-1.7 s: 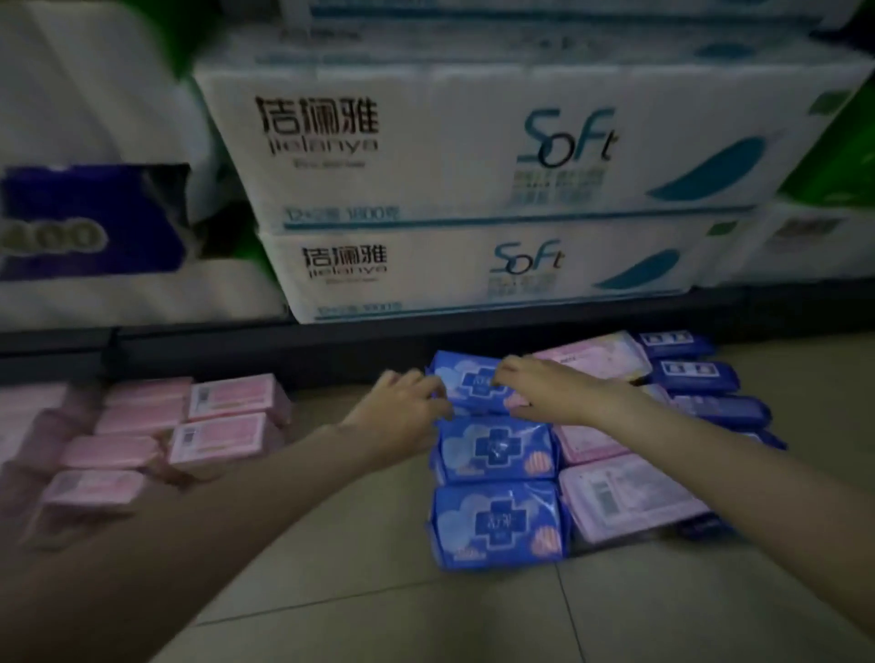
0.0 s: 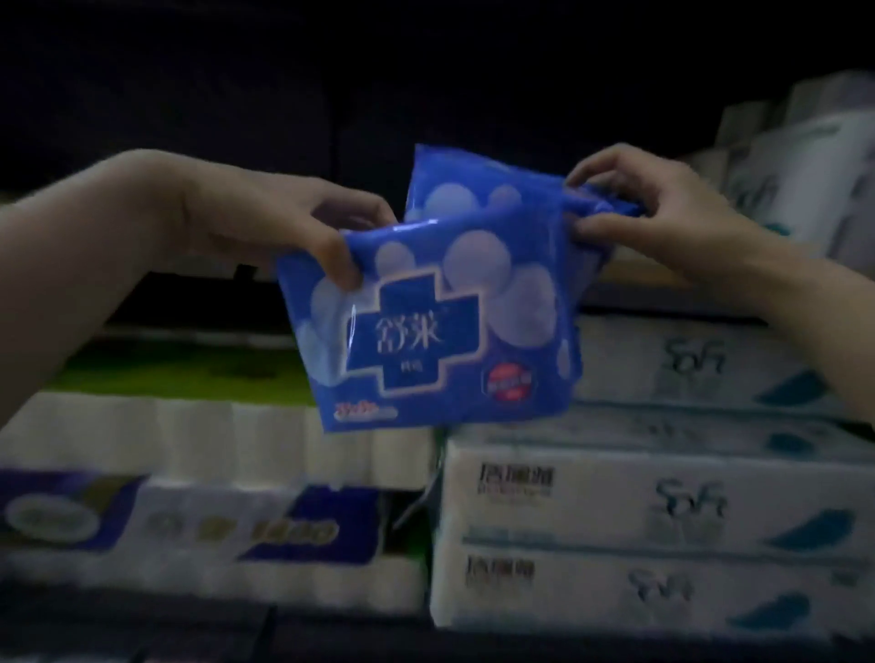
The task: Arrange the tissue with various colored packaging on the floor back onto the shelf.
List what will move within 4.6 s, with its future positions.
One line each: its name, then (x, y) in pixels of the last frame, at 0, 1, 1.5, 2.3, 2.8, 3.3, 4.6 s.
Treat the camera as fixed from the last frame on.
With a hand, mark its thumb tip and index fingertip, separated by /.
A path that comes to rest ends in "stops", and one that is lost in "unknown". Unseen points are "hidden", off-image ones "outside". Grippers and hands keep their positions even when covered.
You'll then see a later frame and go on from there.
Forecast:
blue tissue pack: (509, 208) (456, 219) hidden hidden hidden hidden hidden
blue tissue pack: (432, 323) (373, 174) (421, 234) (446, 245) (447, 232) (443, 205) (443, 205)
left hand: (325, 316)/(383, 275) (367, 144)/(353, 117) (397, 210)/(412, 171) (421, 209)/(435, 177) (372, 148)/(385, 120) (539, 409)/(545, 401) (340, 375)/(363, 362)
right hand: (563, 233)/(565, 191) (488, 191)/(478, 192) (470, 137)/(462, 126) (468, 212)/(466, 194) (472, 194)/(468, 182) (605, 392)/(597, 384) (418, 439)/(394, 387)

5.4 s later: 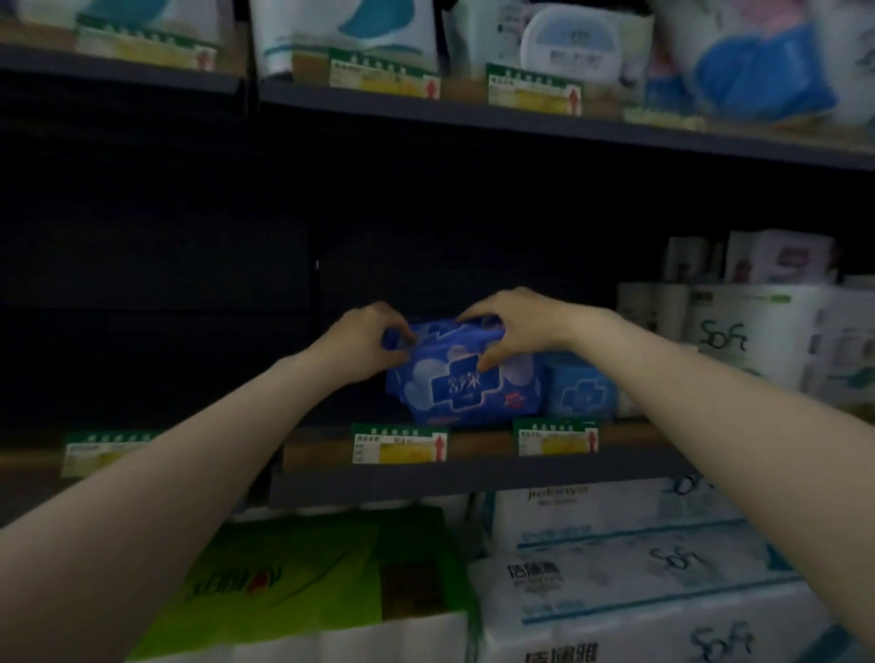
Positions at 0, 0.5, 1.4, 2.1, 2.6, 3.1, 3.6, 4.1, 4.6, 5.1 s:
blue tissue pack: (465, 373) (475, 376) hidden hidden hidden (448, 381) stops
green tissue pack with circles: hidden hidden outside outside outside (225, 327) (343, 362) (322, 320) (336, 314) (326, 317)
green tissue pack with circles: hidden hidden outside outside outside outside (181, 360) (293, 378) (330, 366) (328, 369)
left hand: (411, 355)/(415, 340) (428, 363)/(439, 327) outside outside unknown
right hand: (470, 365)/(453, 312) (480, 375)/(464, 341) outside outside outside (221, 293)/(226, 253) (343, 339)/(334, 308) (322, 300)/(326, 297) (372, 350)/(365, 336) (377, 344)/(354, 324)

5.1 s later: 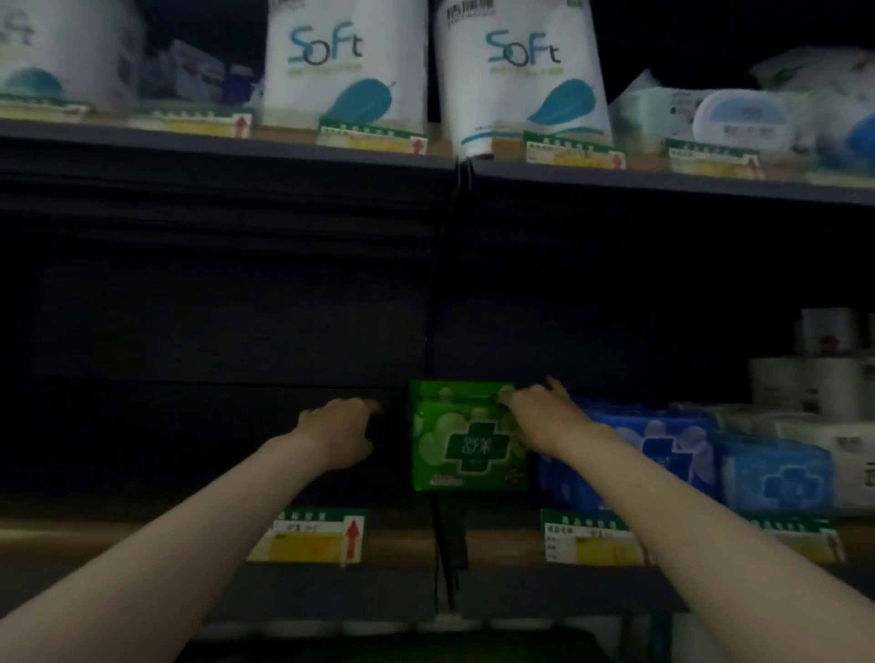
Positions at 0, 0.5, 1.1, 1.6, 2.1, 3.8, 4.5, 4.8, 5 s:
green tissue pack with circles: (472, 446) (470, 445) (468, 438) (456, 396) stops
green tissue pack with white flowers: outside outside outside outside outside (222, 615) (470, 459) (463, 465) (463, 465)
green tissue pack with white flowers: hidden hidden hidden hidden hidden outside (351, 368) (458, 370) (479, 339)
left hand: (365, 440)/(384, 399) (422, 440)/(432, 377) (356, 411)/(369, 367) outside unknown
right hand: (521, 419)/(489, 398) (472, 464)/(457, 381) (477, 452)/(463, 394) outside/(75, 634) outside outside/(146, 583) (506, 425)/(489, 386) (564, 330)/(539, 312) (517, 359)/(553, 286)

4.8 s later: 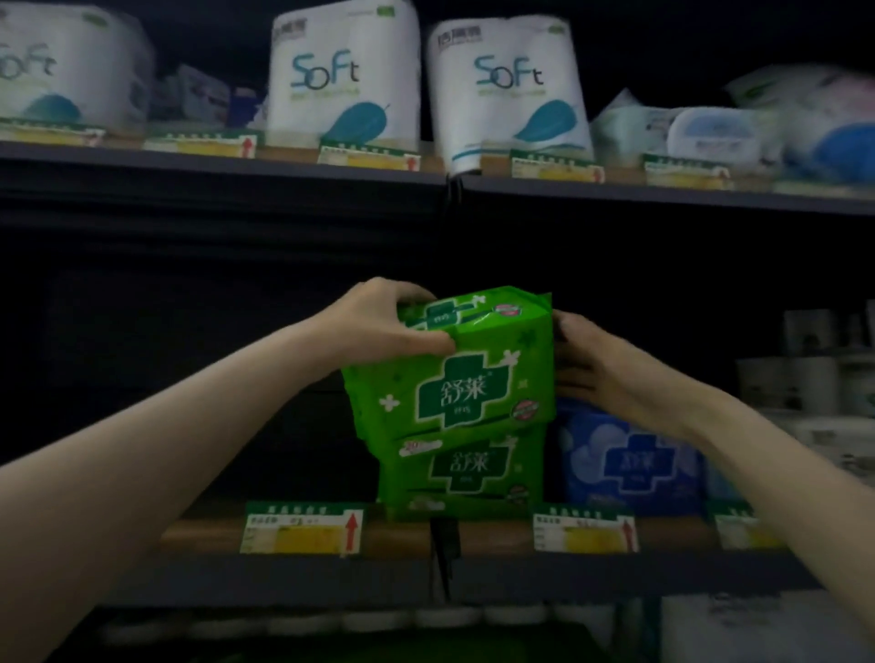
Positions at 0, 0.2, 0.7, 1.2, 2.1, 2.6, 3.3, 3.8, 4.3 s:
green tissue pack with white flowers: (451, 372) (473, 343) (458, 352) (462, 330) (458, 348) (455, 350) hidden hidden (179, 475)
left hand: (460, 350)/(449, 307) (466, 328)/(464, 276) (429, 375)/(396, 348) (423, 353)/(421, 316) (420, 386)/(434, 366) (404, 362)/(411, 332) unknown
right hand: (549, 333)/(527, 316) (507, 361)/(540, 292) (493, 369)/(521, 295) (500, 354)/(484, 348) (493, 392)/(480, 381) (480, 360)/(456, 329) outside unknown

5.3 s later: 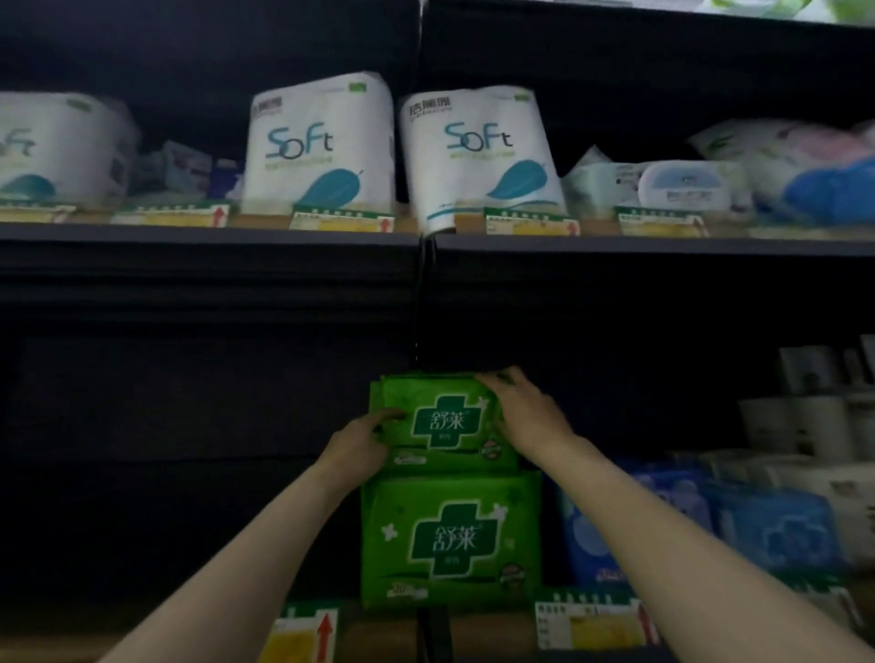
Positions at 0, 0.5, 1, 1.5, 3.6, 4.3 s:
long green tissue pack: hidden hidden hidden hidden outside (103, 514)
long green tissue pack: hidden hidden hidden hidden (252, 414) (306, 508)
left hand: (386, 442)/(404, 408) (381, 431)/(394, 394) outside unknown
right hand: (483, 405)/(463, 367) (495, 415)/(477, 358) outside unknown

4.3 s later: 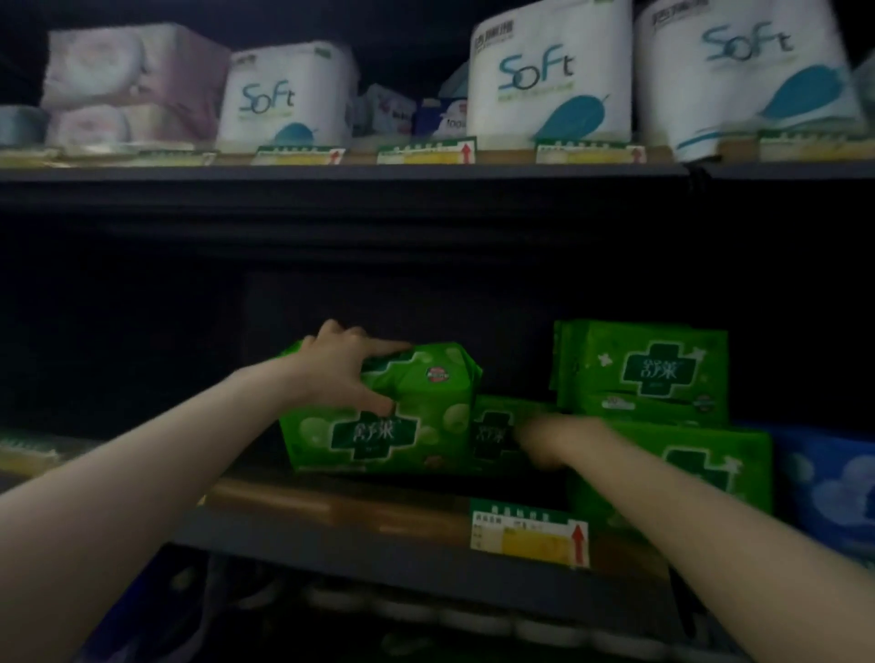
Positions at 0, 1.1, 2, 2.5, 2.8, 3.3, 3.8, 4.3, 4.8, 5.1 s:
long green tissue pack: (380, 413) (484, 440) hidden hidden hidden (231, 566) hidden hidden hidden hidden
long green tissue pack: outside outside outside outside outside outside (467, 399) (491, 448) (491, 455) (506, 450)
left hand: (396, 403)/(416, 334) (420, 402)/(437, 365) outside outside outside outside/(123, 633) (382, 411)/(413, 343) (421, 421)/(448, 389) (442, 406)/(467, 377) (478, 425)/(491, 389)
right hand: (533, 452)/(519, 443) (516, 429)/(510, 407) outside outside outside outside/(54, 626) (489, 420)/(492, 341) (518, 450)/(510, 392) (513, 455)/(502, 399) (634, 507)/(593, 451)

